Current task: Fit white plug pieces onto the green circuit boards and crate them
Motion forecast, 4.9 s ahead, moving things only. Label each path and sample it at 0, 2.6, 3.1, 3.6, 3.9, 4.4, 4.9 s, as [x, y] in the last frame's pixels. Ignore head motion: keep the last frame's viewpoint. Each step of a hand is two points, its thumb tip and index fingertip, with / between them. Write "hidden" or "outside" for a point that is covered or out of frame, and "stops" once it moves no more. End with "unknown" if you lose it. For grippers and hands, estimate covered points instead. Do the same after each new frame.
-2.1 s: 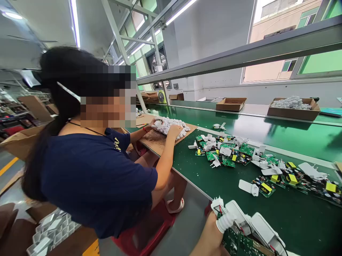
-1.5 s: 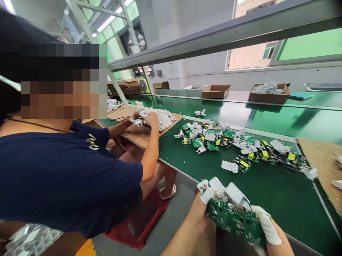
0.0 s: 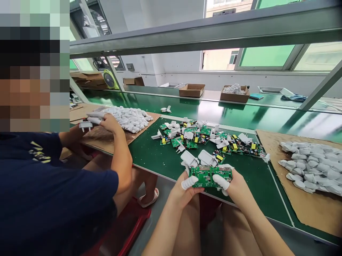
green circuit board with white plug: [218, 158] [218, 158] [218, 158] [218, 158] [222, 159] [224, 151] [221, 144]

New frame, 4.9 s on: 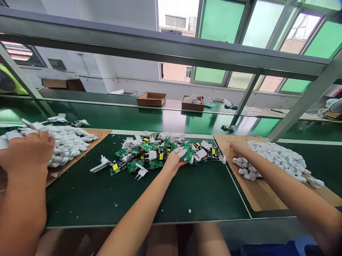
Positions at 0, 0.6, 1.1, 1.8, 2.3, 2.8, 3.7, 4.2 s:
green circuit board with white plug: [186, 155] [186, 153] [186, 153] [184, 154] [186, 153] [191, 153] [193, 156] [188, 154]
small white piece: hidden [198, 151] [190, 154] [190, 157] [188, 154] [192, 156] [194, 158] [189, 157]
left hand: [186, 151]/[186, 148] [183, 149]/[185, 145] [188, 147]/[189, 147] [190, 149]/[189, 146] [190, 148]/[189, 144] [189, 150]/[191, 147] [199, 159]/[195, 151] [193, 150]/[192, 150]
right hand: [236, 150]/[234, 151] [194, 150]/[190, 143] [190, 155]/[186, 141] [193, 155]/[192, 153] [187, 154]/[189, 157] [191, 152]/[194, 158] [195, 150]/[195, 160] [187, 162]/[192, 165]

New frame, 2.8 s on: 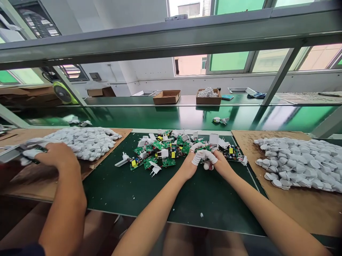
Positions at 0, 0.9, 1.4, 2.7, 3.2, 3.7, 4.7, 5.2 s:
left hand: [200, 150]/[204, 146] [212, 160]/[209, 150] [204, 150]/[204, 149] [198, 146]/[194, 144] [202, 151]/[199, 147] [209, 158]/[205, 151] [195, 143]/[199, 141] [196, 144]/[197, 142]
right hand: [203, 152]/[207, 158] [207, 150]/[208, 161] [198, 163]/[204, 165] [212, 166]/[211, 165] [203, 175]/[202, 168] [207, 149]/[204, 146] [200, 156]/[206, 146] [202, 159]/[203, 147]

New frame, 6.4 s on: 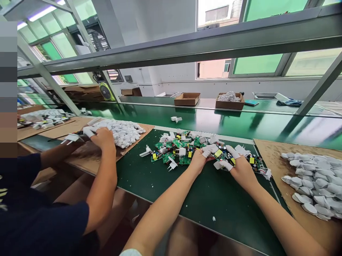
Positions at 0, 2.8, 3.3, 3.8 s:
green circuit board with white plug: [219, 154] [215, 161] [219, 163] [218, 162]
left hand: [213, 147]/[216, 147] [220, 148]/[222, 151] [217, 160]/[216, 152] [217, 150]/[222, 152]
right hand: [224, 158]/[224, 145] [223, 167]/[221, 166] [226, 162]/[223, 156] [225, 163]/[221, 156]

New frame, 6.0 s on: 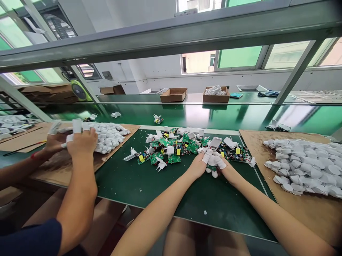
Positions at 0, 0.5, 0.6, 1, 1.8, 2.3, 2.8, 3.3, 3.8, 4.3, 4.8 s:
green circuit board with white plug: [212, 160] [213, 156] [212, 157] [212, 158] [214, 158] [201, 151] [203, 150] [201, 151] [205, 153] [206, 153] [211, 153]
left hand: [211, 148]/[215, 149] [220, 164]/[211, 160] [220, 166]/[209, 161] [214, 155]/[215, 157] [220, 162]/[217, 151] [204, 144]/[203, 144] [207, 147]/[203, 146] [210, 155]/[203, 141] [209, 155]/[207, 144] [204, 144]/[204, 144] [205, 147]/[207, 143]
right hand: [211, 155]/[206, 156] [215, 153]/[215, 161] [215, 153]/[215, 162] [211, 156]/[211, 157] [214, 153]/[211, 153] [241, 142]/[242, 140] unknown

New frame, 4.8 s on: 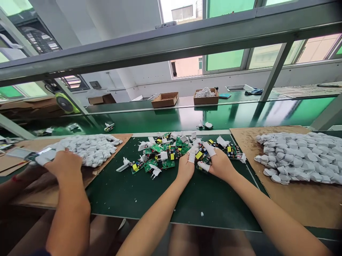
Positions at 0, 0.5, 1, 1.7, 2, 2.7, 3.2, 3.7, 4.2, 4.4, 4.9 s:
green circuit board with white plug: [200, 155] [197, 154] [199, 153] [191, 155] [192, 152] [189, 128] stops
green circuit board with white plug: [201, 167] [201, 167] [201, 167] [201, 167] [201, 167] [204, 165] [193, 150] [214, 184] [206, 164] [205, 160] [201, 160]
small white piece: hidden hidden hidden hidden hidden hidden hidden [217, 146] [225, 145] [217, 150] [207, 158]
left hand: [196, 149]/[199, 145] [193, 146]/[194, 145] [197, 150]/[200, 146] [199, 149]/[201, 145] [193, 144]/[197, 144] [212, 172]/[203, 158] [192, 145]/[194, 147] [219, 174]/[207, 167] [208, 157]/[209, 160] [199, 153]/[205, 154] [211, 158]/[208, 155]
right hand: [200, 160]/[202, 142] [200, 161]/[201, 141] [200, 161]/[203, 140] [201, 161]/[201, 141] [200, 156]/[202, 140] [240, 141]/[240, 141] [264, 165]/[259, 164] [216, 146]/[211, 142] [218, 146]/[220, 138] [214, 152]/[216, 137] [208, 165]/[201, 148]

